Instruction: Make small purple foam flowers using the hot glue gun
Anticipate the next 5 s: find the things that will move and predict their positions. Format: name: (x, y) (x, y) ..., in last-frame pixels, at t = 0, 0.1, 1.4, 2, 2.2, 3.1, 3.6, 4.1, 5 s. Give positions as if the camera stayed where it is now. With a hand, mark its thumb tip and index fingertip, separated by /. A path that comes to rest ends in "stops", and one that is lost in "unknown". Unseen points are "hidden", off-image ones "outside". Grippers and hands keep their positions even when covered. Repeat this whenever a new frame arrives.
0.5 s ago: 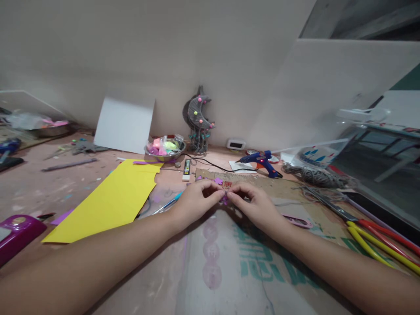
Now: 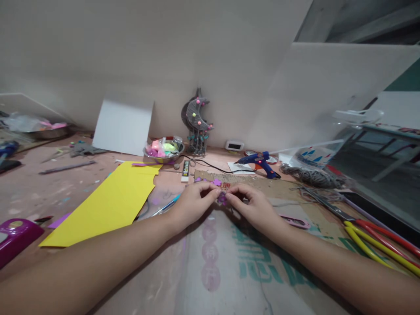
small purple foam flower with gray yarn: (222, 199) (222, 198) (223, 194) (222, 192) (222, 191) (224, 194) (223, 195) (225, 195) (221, 187)
left hand: (220, 190)/(223, 196) (221, 190)/(224, 195) (220, 189)/(223, 193) (219, 187)/(220, 190) (218, 186)/(219, 189) (220, 188)/(220, 192) (220, 190)/(223, 193) (221, 192)/(221, 194) (218, 187)/(217, 188)
right hand: (227, 195)/(225, 199) (227, 195)/(225, 199) (227, 191)/(225, 196) (225, 192)/(224, 186) (226, 193)/(224, 181) (230, 188)/(225, 193) (229, 192)/(225, 196) (227, 193)/(224, 192) (251, 181)/(255, 182)

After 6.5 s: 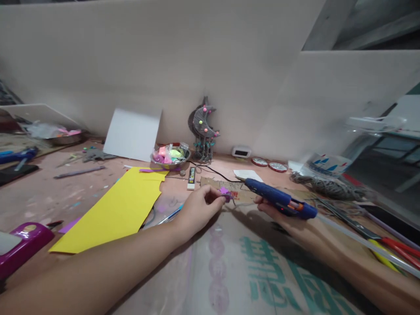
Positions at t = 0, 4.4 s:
blue hot glue gun: (281, 200) (275, 213)
right hand: (262, 201)/(257, 200) (268, 212)/(262, 198)

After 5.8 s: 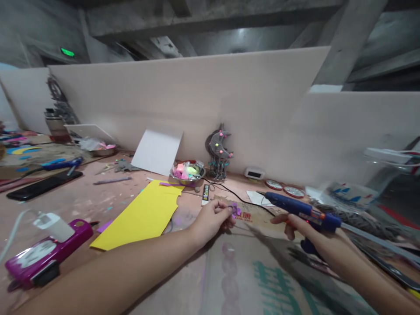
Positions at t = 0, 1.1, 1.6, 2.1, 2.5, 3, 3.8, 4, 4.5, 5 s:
small purple foam flower with gray yarn: (236, 211) (240, 216) (242, 217) (242, 216) (243, 219) (245, 224) (246, 225) (244, 225) (244, 225) (245, 228)
blue hot glue gun: (305, 214) (276, 191) stops
left hand: (237, 207)/(228, 211) (238, 214)/(234, 216) (237, 214)/(235, 217) (238, 216)/(237, 218) (239, 218)/(238, 221) (240, 223)/(240, 226) (244, 227)/(242, 226) (246, 229)/(245, 223) (245, 227)/(246, 228) (245, 228)/(246, 230)
right hand: (290, 214)/(284, 225) (293, 211)/(293, 208) (244, 228)/(256, 224) (244, 229)/(257, 226) (254, 225)/(252, 222) (257, 226)/(250, 226) (250, 223)/(246, 222) (249, 224)/(245, 222) (248, 227)/(242, 221) (248, 229)/(240, 219)

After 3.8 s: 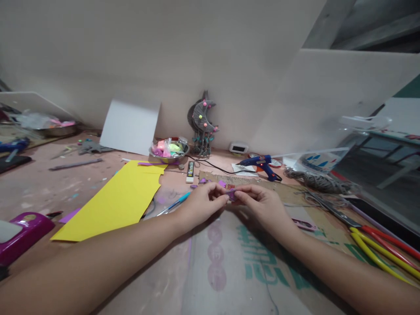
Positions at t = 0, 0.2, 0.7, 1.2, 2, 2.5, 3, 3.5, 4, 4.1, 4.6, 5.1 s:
left hand: (230, 197)/(227, 196) (231, 198)/(230, 193) (230, 197)/(231, 198) (230, 197)/(231, 199) (228, 195)/(232, 200) (229, 195)/(230, 201) (229, 194)/(231, 200) (232, 198)/(230, 189) (217, 178)/(216, 185) (222, 183)/(217, 189) (230, 198)/(230, 195) (226, 194)/(229, 198)

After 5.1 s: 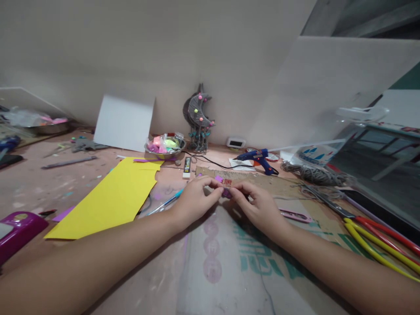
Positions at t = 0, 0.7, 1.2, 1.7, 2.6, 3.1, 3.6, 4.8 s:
left hand: (222, 188)/(225, 192) (220, 181)/(215, 189) (225, 188)/(228, 188) (225, 191)/(226, 195) (214, 174)/(220, 177) (219, 178)/(212, 189) (225, 186)/(224, 188) (224, 186)/(224, 191)

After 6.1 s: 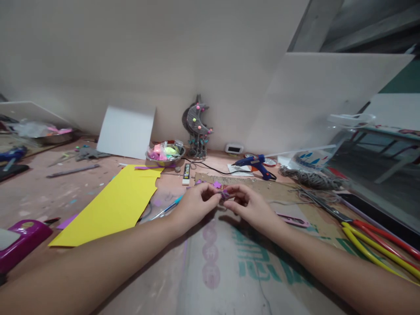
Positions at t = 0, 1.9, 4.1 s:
right hand: (224, 201)/(224, 194) (249, 168)/(251, 170) unknown

